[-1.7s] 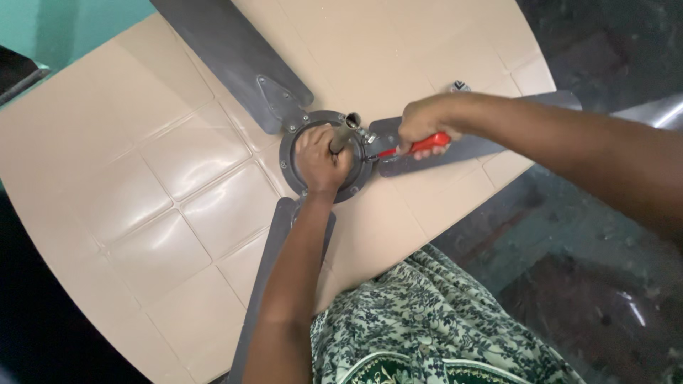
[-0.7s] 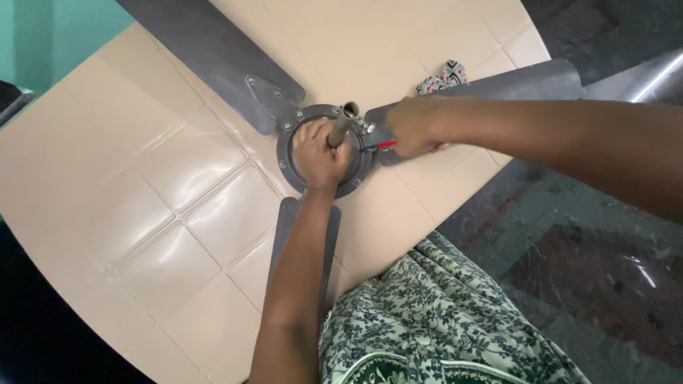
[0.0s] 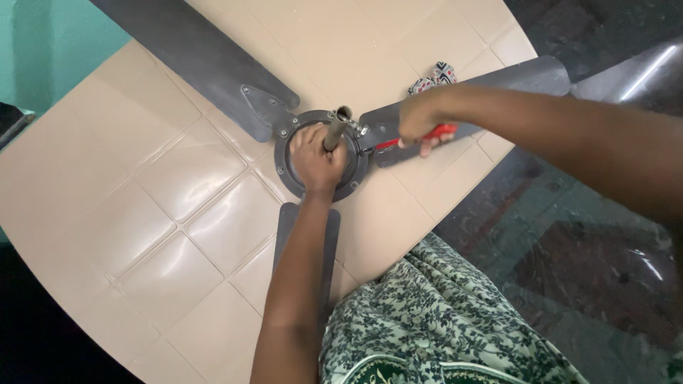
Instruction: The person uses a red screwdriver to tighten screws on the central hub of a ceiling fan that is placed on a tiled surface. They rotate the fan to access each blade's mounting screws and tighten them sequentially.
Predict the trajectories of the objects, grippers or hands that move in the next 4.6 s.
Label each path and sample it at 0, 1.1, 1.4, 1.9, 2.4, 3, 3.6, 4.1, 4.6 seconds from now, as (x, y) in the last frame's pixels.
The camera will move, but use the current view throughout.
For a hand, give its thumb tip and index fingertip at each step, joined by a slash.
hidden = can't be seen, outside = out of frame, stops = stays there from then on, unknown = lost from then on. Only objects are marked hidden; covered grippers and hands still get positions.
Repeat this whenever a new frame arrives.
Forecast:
red screwdriver: (409, 140) (385, 140) (408, 141) (402, 141) (386, 141) (409, 143) (393, 129) (376, 138) (397, 138)
right hand: (403, 148)/(422, 150) (407, 146)/(402, 146) (394, 144)/(404, 153) (404, 147)/(409, 150) (406, 144)/(402, 141) (407, 145)/(415, 151) (405, 133)/(417, 118) (394, 150)/(395, 133) (424, 138)/(425, 128)

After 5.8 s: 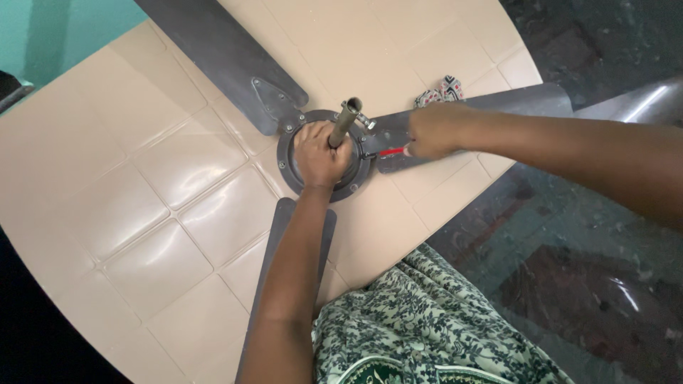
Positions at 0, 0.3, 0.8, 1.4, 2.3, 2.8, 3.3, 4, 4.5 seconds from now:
red screwdriver: (406, 149) (394, 150) (396, 144) (381, 140) (380, 134) (397, 142) (380, 138) (393, 143) (393, 154)
right hand: (408, 153)/(422, 146) (415, 154)/(417, 150) (425, 145)/(429, 144) (402, 146)/(404, 144) (387, 137)/(387, 129) (412, 148)/(409, 138) (386, 135)/(387, 120) (408, 143)/(405, 137) (425, 156)/(428, 154)

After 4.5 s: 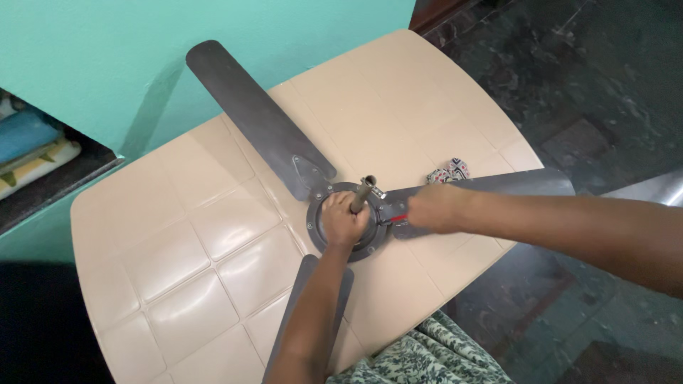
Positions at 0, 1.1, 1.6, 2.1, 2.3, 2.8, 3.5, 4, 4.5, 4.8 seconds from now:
red screwdriver: (407, 218) (405, 208) (398, 209) (432, 199) (430, 213) (430, 214) (423, 217) (404, 215) (405, 209) (425, 205)
right hand: (435, 219)/(438, 218) (422, 206)/(425, 201) (410, 206)/(413, 198) (452, 207)/(439, 199) (446, 221)/(433, 210) (444, 223)/(433, 214) (442, 219)/(433, 214) (429, 220)/(429, 220) (416, 206)/(420, 197) (419, 198)/(429, 206)

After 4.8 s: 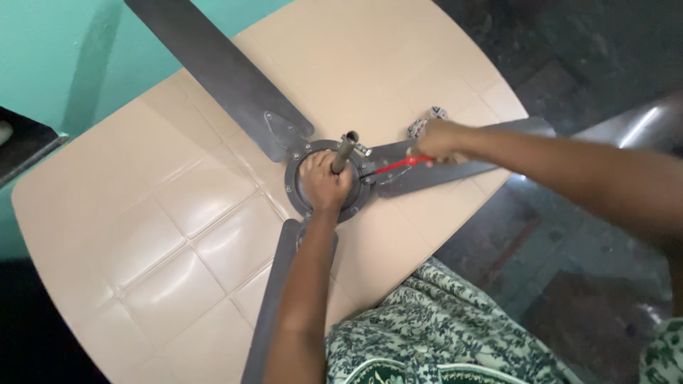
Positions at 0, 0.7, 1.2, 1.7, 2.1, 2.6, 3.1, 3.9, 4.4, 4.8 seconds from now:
red screwdriver: (411, 161) (420, 160) (420, 161) (419, 163) (418, 163) (393, 152) (396, 155) (396, 134) (395, 140) (396, 144)
right hand: (404, 154)/(414, 163) (427, 164)/(429, 161) (426, 165)/(429, 160) (426, 169)/(430, 166) (423, 172)/(426, 164) (419, 155)/(413, 150) (412, 154)/(414, 149) (408, 139)/(408, 133) (415, 144)/(407, 138) (419, 149)/(409, 140)

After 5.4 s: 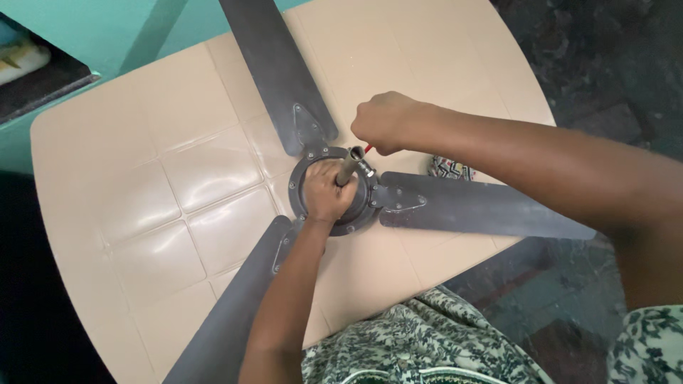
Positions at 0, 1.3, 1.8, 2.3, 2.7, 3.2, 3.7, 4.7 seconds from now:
red screwdriver: (371, 144) (428, 215) (436, 205) (431, 202) (430, 198) (416, 196) (401, 185) (396, 186)
grey three-blade ceiling fan: (334, 191) (331, 181) (340, 178) (343, 178) (342, 179) (341, 184) (337, 184) (334, 180)
left hand: (353, 177)/(346, 167) (347, 192)/(332, 148) (350, 197)/(337, 150) (351, 196)/(337, 150) (351, 198)/(339, 153) (359, 188)/(339, 157) (357, 186)/(348, 152) (356, 183)/(347, 156)
right hand: (388, 143)/(385, 139) (444, 226)/(433, 206) (442, 212)/(445, 198) (438, 211)/(440, 202) (434, 205)/(438, 199) (420, 198)/(432, 197) (406, 186)/(419, 177) (412, 194)/(417, 194)

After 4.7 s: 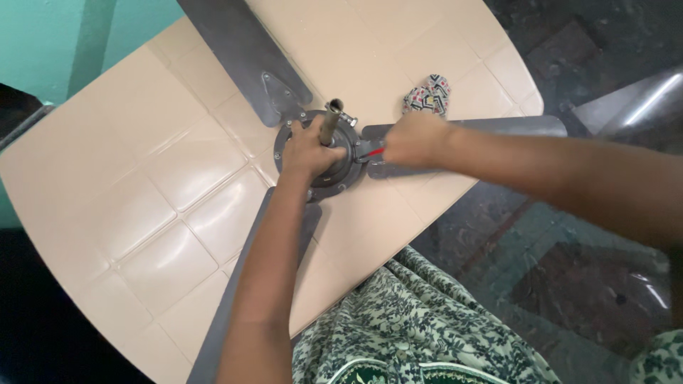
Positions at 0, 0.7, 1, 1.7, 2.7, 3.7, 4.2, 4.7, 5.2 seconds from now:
red screwdriver: (386, 149) (402, 146) (408, 151) (379, 146) (375, 149) (375, 144) (378, 143) stops
right hand: (406, 156)/(410, 155) (403, 141)/(425, 148) (418, 161)/(426, 154) (382, 146)/(380, 138) (393, 159)/(398, 153) (393, 143)/(396, 133) (393, 138)/(394, 137) (401, 136)/(407, 129) (406, 131)/(412, 129)

